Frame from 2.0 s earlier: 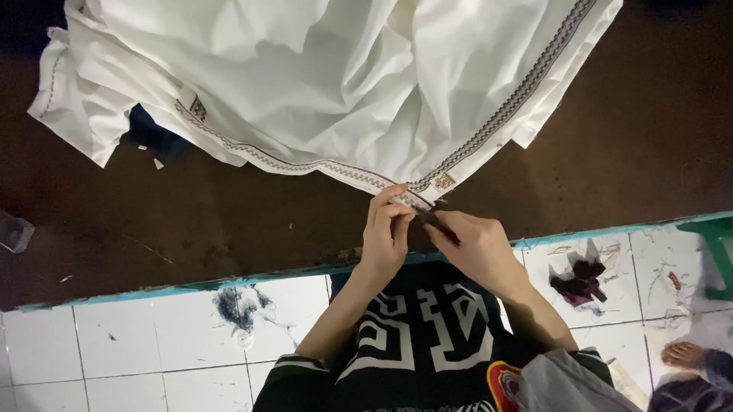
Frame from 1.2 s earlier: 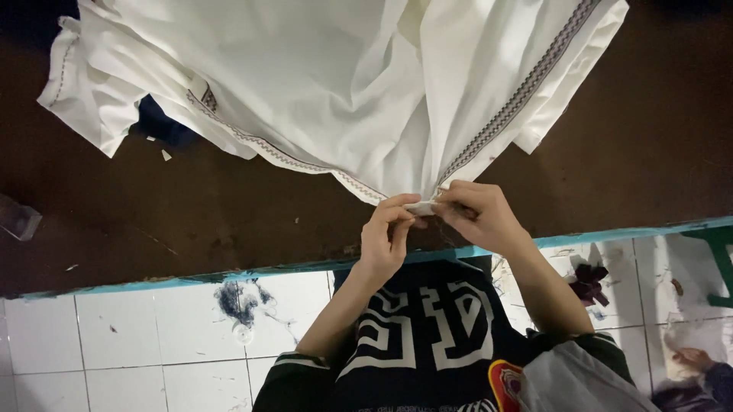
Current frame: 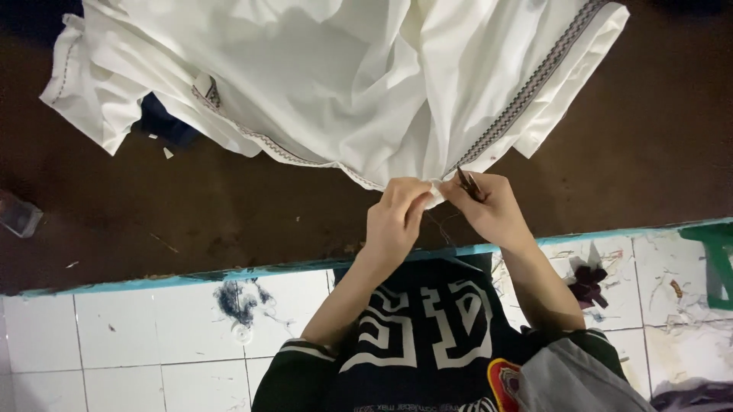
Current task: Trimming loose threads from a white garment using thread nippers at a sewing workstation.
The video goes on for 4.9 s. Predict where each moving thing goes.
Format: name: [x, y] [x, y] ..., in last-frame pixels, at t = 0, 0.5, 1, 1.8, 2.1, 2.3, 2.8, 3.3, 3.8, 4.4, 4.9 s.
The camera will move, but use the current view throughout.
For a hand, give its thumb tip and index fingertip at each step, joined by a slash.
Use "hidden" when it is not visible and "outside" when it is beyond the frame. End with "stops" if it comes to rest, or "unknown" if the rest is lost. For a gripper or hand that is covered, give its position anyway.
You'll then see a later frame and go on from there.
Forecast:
metal thread nippers: [470, 185] [465, 185] [454, 204] [465, 175] [470, 171] [473, 169] [460, 204] [479, 206] [517, 224] [488, 243] [457, 221]
left hand: [426, 195]/[428, 186] [408, 194]/[411, 192] [404, 181]/[410, 182] [405, 182]/[410, 178] [423, 186]/[415, 177] [421, 180]/[419, 177] [423, 184]/[426, 175] [421, 198]/[421, 193] [494, 309]/[500, 289] [418, 236]/[424, 219] [393, 207]/[393, 198]
right hand: [449, 184]/[461, 214] [444, 183]/[447, 207] [447, 211]/[462, 198] [441, 174]/[435, 178] [448, 170]/[437, 178] [452, 171]/[441, 177] [454, 211]/[466, 196] [466, 211]/[476, 197] [494, 229]/[493, 208] [478, 242]/[470, 239] [443, 214]/[439, 245]

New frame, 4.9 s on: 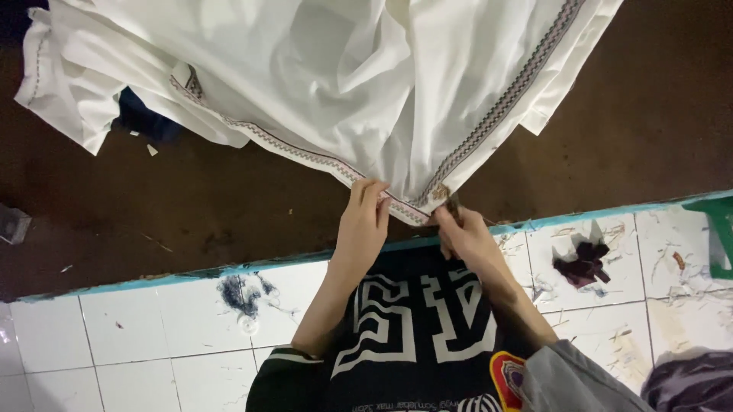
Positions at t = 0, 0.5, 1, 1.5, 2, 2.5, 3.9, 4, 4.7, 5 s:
metal thread nippers: [454, 211] [433, 196] [460, 193] [468, 204] [428, 212] [470, 206] [482, 230] [481, 236] [477, 209] [476, 208]
left hand: [388, 199]/[387, 189] [391, 199]/[387, 183] [401, 195]/[408, 190] [389, 187]/[393, 189] [398, 191]/[399, 192] [366, 184]/[370, 183] [449, 192]/[456, 193] [452, 187]/[455, 190] [444, 191]/[446, 191] [449, 193]/[449, 193]
right hand: [439, 203]/[437, 236] [407, 198]/[400, 192] [432, 191]/[428, 187] [445, 211]/[460, 197] [421, 223]/[433, 215] [451, 222]/[463, 205] [467, 229]/[464, 221] [463, 238]/[462, 229] [471, 222]/[476, 211] [468, 218]/[473, 207]

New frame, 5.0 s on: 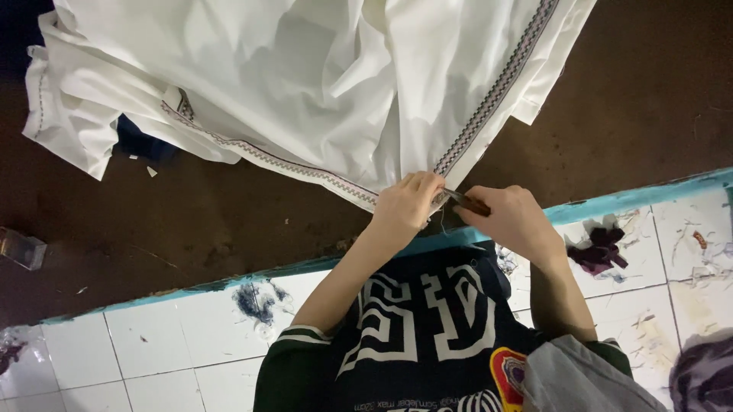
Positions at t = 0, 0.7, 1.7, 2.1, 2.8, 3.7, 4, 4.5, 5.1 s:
metal thread nippers: [467, 203] [484, 207] [460, 224] [464, 231] [448, 230] [473, 197] [462, 196] [464, 193] [463, 205]
left hand: [439, 189]/[439, 189] [468, 235]/[432, 204] [418, 209]/[418, 213] [430, 217]/[428, 209] [425, 216]/[420, 223] [440, 216]/[429, 193] [419, 205]/[423, 189] [423, 208]/[422, 198] [431, 215]/[426, 206]
right hand: [459, 213]/[465, 202] [469, 209]/[458, 179] [455, 240]/[459, 218] [462, 242]/[463, 228] [437, 242]/[451, 238] [470, 193]/[467, 165] [455, 185]/[445, 180] [443, 189]/[441, 192] [437, 202]/[432, 198]

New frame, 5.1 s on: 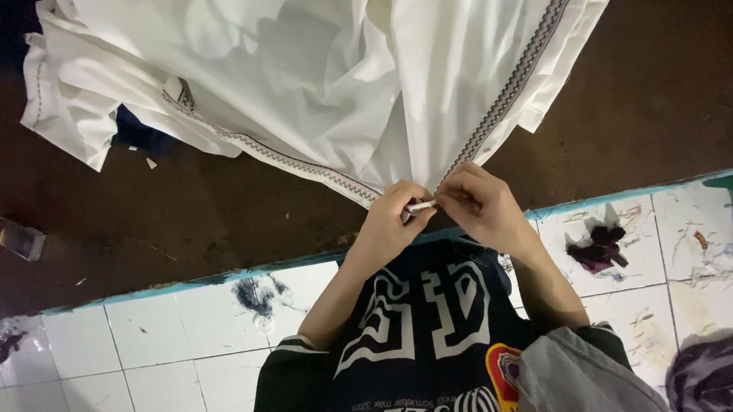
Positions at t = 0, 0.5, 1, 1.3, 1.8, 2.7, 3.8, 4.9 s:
white garment with patterned trim: [325, 82] [323, 81] [317, 82] [316, 84] [316, 85] [313, 95] [317, 102] [316, 108]
metal thread nippers: [466, 200] [474, 203] [460, 214] [458, 217] [463, 229] [476, 203] [478, 214] [470, 201]
left hand: [434, 210]/[428, 200] [419, 197]/[422, 206] [418, 196]/[421, 215] [418, 199]/[417, 220] [424, 208]/[429, 223] [401, 236]/[411, 240] [386, 239]/[373, 239] [392, 230]/[386, 213]
right hand: [440, 196]/[435, 193] [464, 215]/[468, 191] [446, 223]/[453, 207] [441, 226]/[449, 210] [442, 215]/[439, 203] [443, 215]/[453, 232] [446, 208]/[447, 211] [438, 195]/[440, 199]

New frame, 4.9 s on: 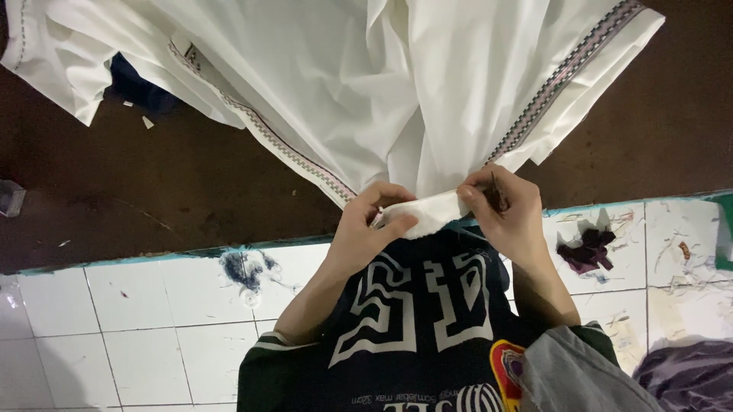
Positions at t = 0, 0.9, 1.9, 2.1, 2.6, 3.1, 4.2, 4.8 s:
white garment with patterned trim: [344, 78] [349, 77] [344, 73] [346, 72] [352, 74] [354, 77] stops
metal thread nippers: [497, 195] [483, 242] [461, 222] [489, 218] [579, 197] [512, 208] [569, 225] [560, 186]
left hand: [412, 218]/[407, 200] [424, 212]/[429, 207] [411, 201]/[422, 197] [413, 202]/[425, 198] [436, 250]/[445, 246] [435, 263]/[439, 246] [454, 207]/[459, 202] [466, 212]/[462, 211]
right hand: [464, 185]/[465, 190] [459, 234]/[457, 227] [447, 228]/[453, 221] [464, 220]/[472, 202] [546, 193]/[539, 192] [491, 201]/[492, 211] [541, 222]/[535, 240] [527, 189]/[516, 197]

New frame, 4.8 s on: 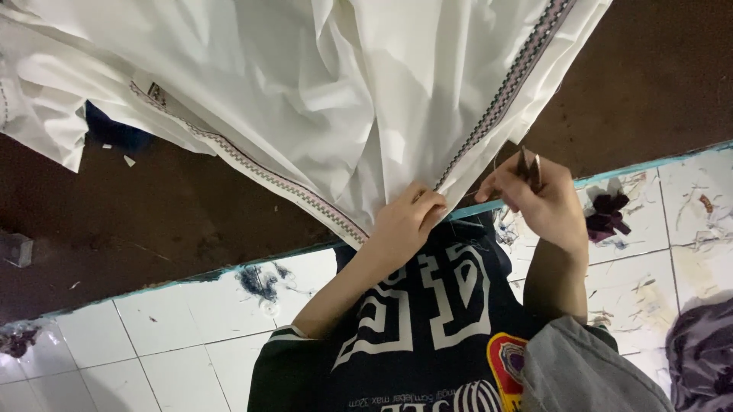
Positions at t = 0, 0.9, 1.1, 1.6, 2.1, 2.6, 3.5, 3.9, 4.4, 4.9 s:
white garment with patterned trim: [315, 92] [316, 94] [317, 94] [317, 92] [317, 90] [318, 84] [283, 74] [272, 91] [251, 121] [254, 116]
metal thread nippers: [529, 171] [459, 218] [462, 220] [459, 218] [481, 210] [597, 211] [605, 128] [721, 154] [597, 125] [567, 114]
left hand: [444, 206]/[441, 206] [442, 203]/[435, 205] [439, 203]/[435, 204] [433, 204]/[432, 205] [438, 204]/[433, 207] [447, 251]/[428, 210] [192, 234]/[188, 223] [187, 238]/[183, 227] [35, 313]/[28, 317] [121, 208]/[87, 201]
right hand: [497, 177]/[487, 187] [456, 228]/[455, 220] [459, 227]/[455, 222] [456, 231]/[457, 218] [474, 224]/[467, 197] [608, 204]/[585, 197] [603, 109]/[603, 131] [725, 139]/outside [571, 122]/[568, 102] [540, 111]/[541, 93]

